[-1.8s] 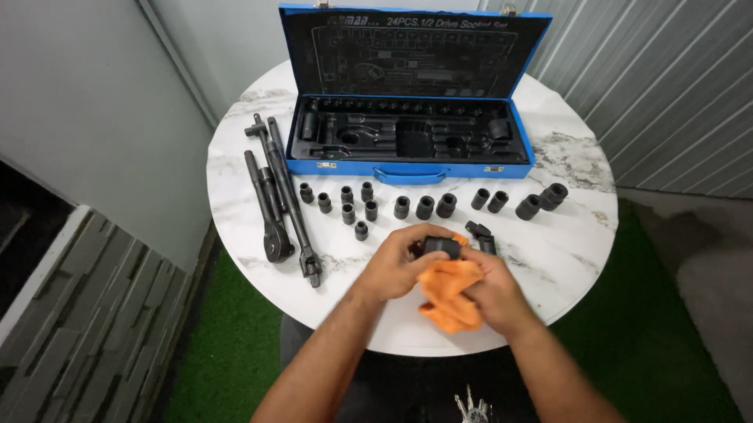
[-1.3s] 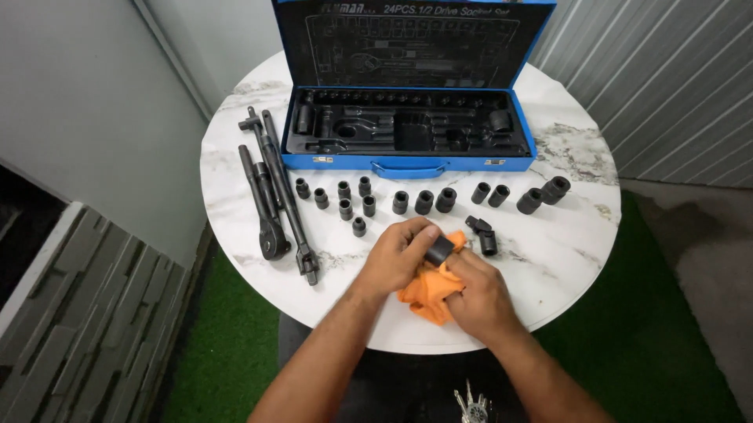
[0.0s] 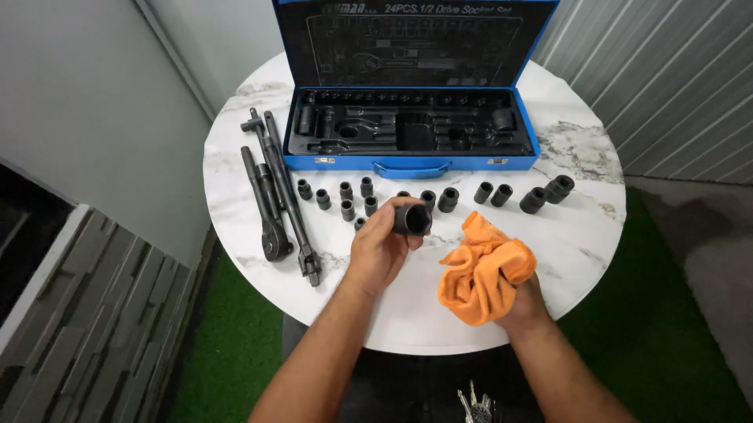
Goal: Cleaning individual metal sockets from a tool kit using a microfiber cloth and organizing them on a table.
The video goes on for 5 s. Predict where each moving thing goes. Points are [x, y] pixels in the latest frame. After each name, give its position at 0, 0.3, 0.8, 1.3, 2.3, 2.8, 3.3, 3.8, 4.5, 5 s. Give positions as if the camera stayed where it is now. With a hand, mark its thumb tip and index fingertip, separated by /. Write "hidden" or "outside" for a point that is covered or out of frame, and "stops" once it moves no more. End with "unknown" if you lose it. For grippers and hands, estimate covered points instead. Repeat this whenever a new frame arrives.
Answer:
orange microfiber cloth: [482, 274] [447, 281] [447, 289] [446, 291] [449, 289] [450, 289] [452, 285] [454, 285] [447, 267] [466, 264]
large black socket: [412, 220] [430, 238] [445, 242] [445, 245] [446, 249] [445, 248] [448, 245] [446, 247] [432, 233] [430, 227]
left hand: [388, 205]/[422, 203] [416, 219]/[435, 221] [450, 244]/[453, 222] [454, 255]/[455, 229] [452, 258]/[447, 248] [449, 249]/[451, 248] [453, 252]/[456, 242] [454, 251]/[459, 236] [454, 255]/[449, 212] [438, 243]/[426, 211]
right hand: [460, 270]/[458, 266] [456, 266]/[445, 259] [452, 281]/[450, 265] [450, 279]/[446, 258] [448, 273]/[444, 261] [448, 274]/[444, 261] [454, 269]/[451, 259] [454, 272]/[451, 260] [444, 272]/[453, 229] [462, 252]/[472, 235]

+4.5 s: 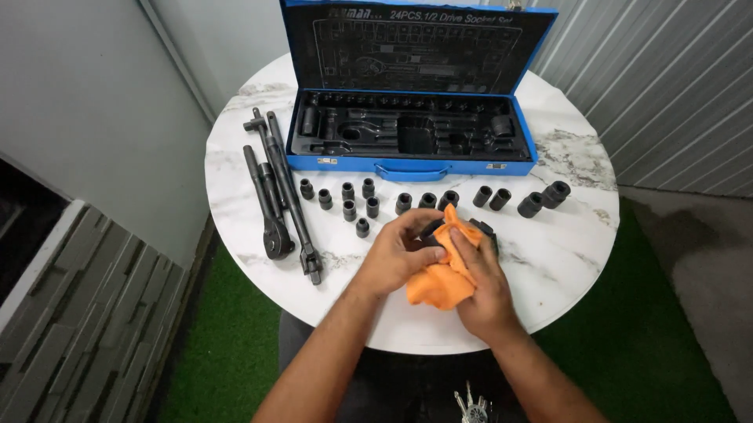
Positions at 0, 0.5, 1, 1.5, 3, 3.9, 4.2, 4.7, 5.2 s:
orange microfiber cloth: [447, 268] [465, 266] [455, 278] [456, 277] [472, 265] [467, 271] [476, 271] [442, 283] [452, 278]
large black socket: [433, 235] [430, 229] [435, 247] [441, 250] [439, 232] [450, 245] [449, 246] [440, 252] [451, 249]
left hand: [454, 256]/[449, 215] [439, 245]/[427, 213] [454, 252]/[441, 248] [451, 257]/[451, 238] [439, 240]/[437, 213] [449, 265]/[444, 235] [446, 259]/[443, 232] [455, 264]/[450, 245] [449, 255]/[453, 236]
right hand: [444, 273]/[453, 231] [462, 254]/[472, 237] [443, 273]/[454, 248] [452, 262]/[453, 250] [473, 253]/[476, 240] [452, 267]/[471, 237] [471, 258]/[488, 245] [445, 272]/[454, 265] [444, 277]/[455, 247]

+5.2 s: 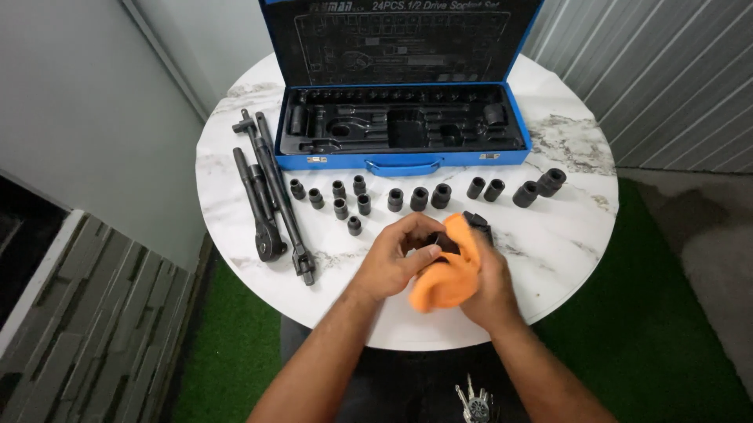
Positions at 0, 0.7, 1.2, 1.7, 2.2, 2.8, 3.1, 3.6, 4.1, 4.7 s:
orange microfiber cloth: [448, 273] [470, 264] [474, 260] [486, 259] [450, 274] [450, 285] [455, 278] [492, 226] [536, 124] [543, 133]
large black socket: [445, 244] [447, 243] [449, 241] [426, 219] [448, 245] [404, 203] [410, 212] [464, 191] [497, 83] [490, 88]
left hand: [442, 251]/[447, 231] [449, 257]/[447, 237] [445, 255]/[452, 221] [410, 220]/[422, 200] [446, 248]/[445, 228] [408, 210]/[404, 206] [428, 234]/[414, 200] [461, 220]/[462, 174] [502, 107]/[489, 75] [491, 100]/[484, 77]
right hand: [440, 273]/[450, 242] [461, 254]/[469, 248] [465, 262]/[466, 255] [482, 256]/[492, 257] [445, 268]/[458, 254] [433, 277]/[457, 283] [444, 283]/[470, 278] [473, 210]/[492, 190] [542, 122]/[557, 91] [540, 136]/[547, 100]

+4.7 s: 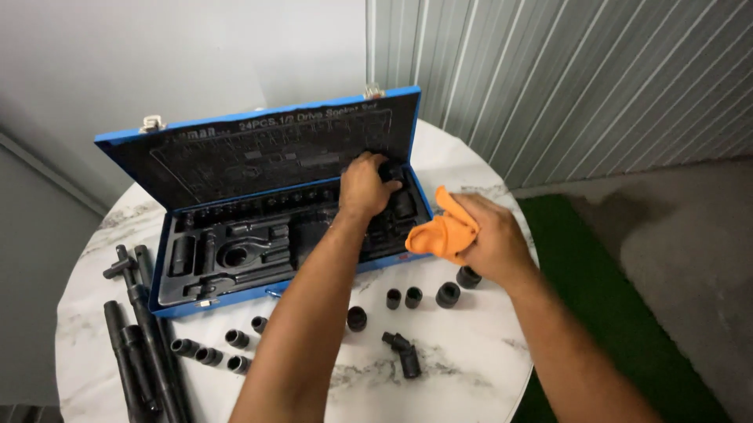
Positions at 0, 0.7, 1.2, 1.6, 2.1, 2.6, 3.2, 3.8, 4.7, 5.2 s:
orange microfiber cloth: [444, 233] [428, 324] [415, 393] [445, 354] [370, 368] [380, 375] [364, 399] [379, 376] [368, 393] [387, 385]
large black socket: [392, 173] [377, 204] stops
black universal joint adapter: [404, 352] [404, 352] [404, 352] [410, 334] [325, 365] [338, 358] [330, 382] [336, 381] [353, 379] [349, 379]
left hand: [396, 182]/[386, 159] [383, 295]/[373, 269] [369, 367]/[361, 353] [395, 354]/[413, 319] [338, 369]/[327, 354] [348, 381]/[336, 340] [345, 380]/[333, 369] [351, 397]/[348, 372] [345, 376]/[354, 378] [356, 394]/[356, 373]
right hand: [441, 234]/[440, 200] [419, 325]/[418, 287] [412, 380]/[415, 358] [447, 364]/[448, 342] [359, 371]/[356, 331] [366, 375]/[374, 361] [349, 392]/[347, 368] [372, 368]/[369, 364] [357, 386]/[362, 366] [376, 369]/[377, 358]

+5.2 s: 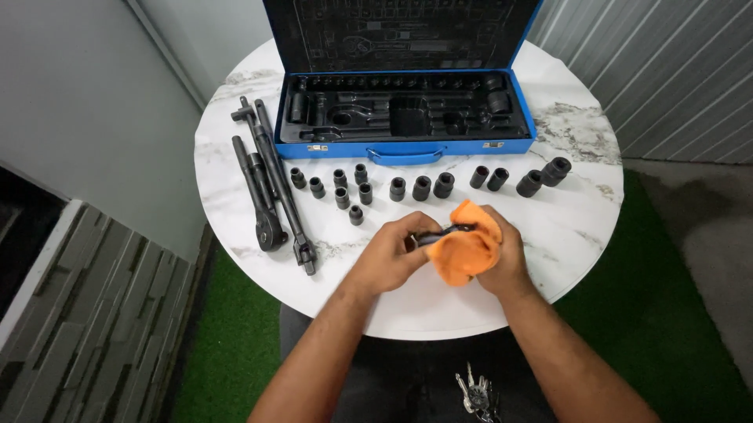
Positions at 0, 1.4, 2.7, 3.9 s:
orange microfiber cloth: [466, 248] [437, 257] [446, 248] [460, 241]
black universal joint adapter: [433, 236] [416, 224] [430, 227] [418, 229]
left hand: [439, 248]/[440, 233] [437, 237]/[425, 221] [428, 234]/[428, 216] [433, 239]/[437, 216]
right hand: [459, 232]/[460, 225] [428, 252]/[433, 233] [445, 249]/[446, 233] [453, 238]/[453, 239]

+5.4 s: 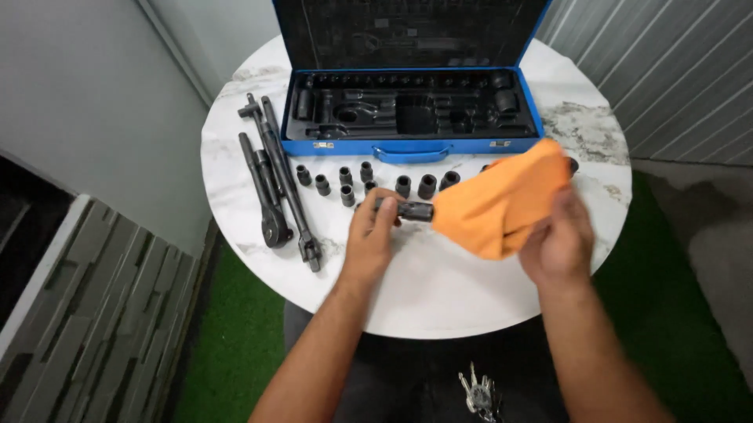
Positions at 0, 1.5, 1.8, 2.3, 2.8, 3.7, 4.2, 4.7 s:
orange microfiber cloth: [504, 202] [455, 265] [481, 260] [458, 233] [459, 235] [454, 237] [470, 233] [462, 242]
black universal joint adapter: [407, 210] [418, 236] [419, 224] [420, 210] [429, 220] [421, 218] [423, 213] [432, 230]
left hand: [387, 196]/[403, 202] [396, 200]/[424, 224] [409, 195]/[417, 211] [438, 203]/[438, 209] [442, 222]/[445, 213] [446, 229]/[431, 200] [424, 206]/[434, 189] [449, 226]/[452, 225]
right hand: [560, 180]/[546, 183] [469, 308]/[455, 278] [502, 268]/[512, 248] [437, 248]/[449, 215] [460, 219]/[461, 221] [454, 238]/[460, 222] [466, 227]/[471, 218] [462, 231]/[461, 227]

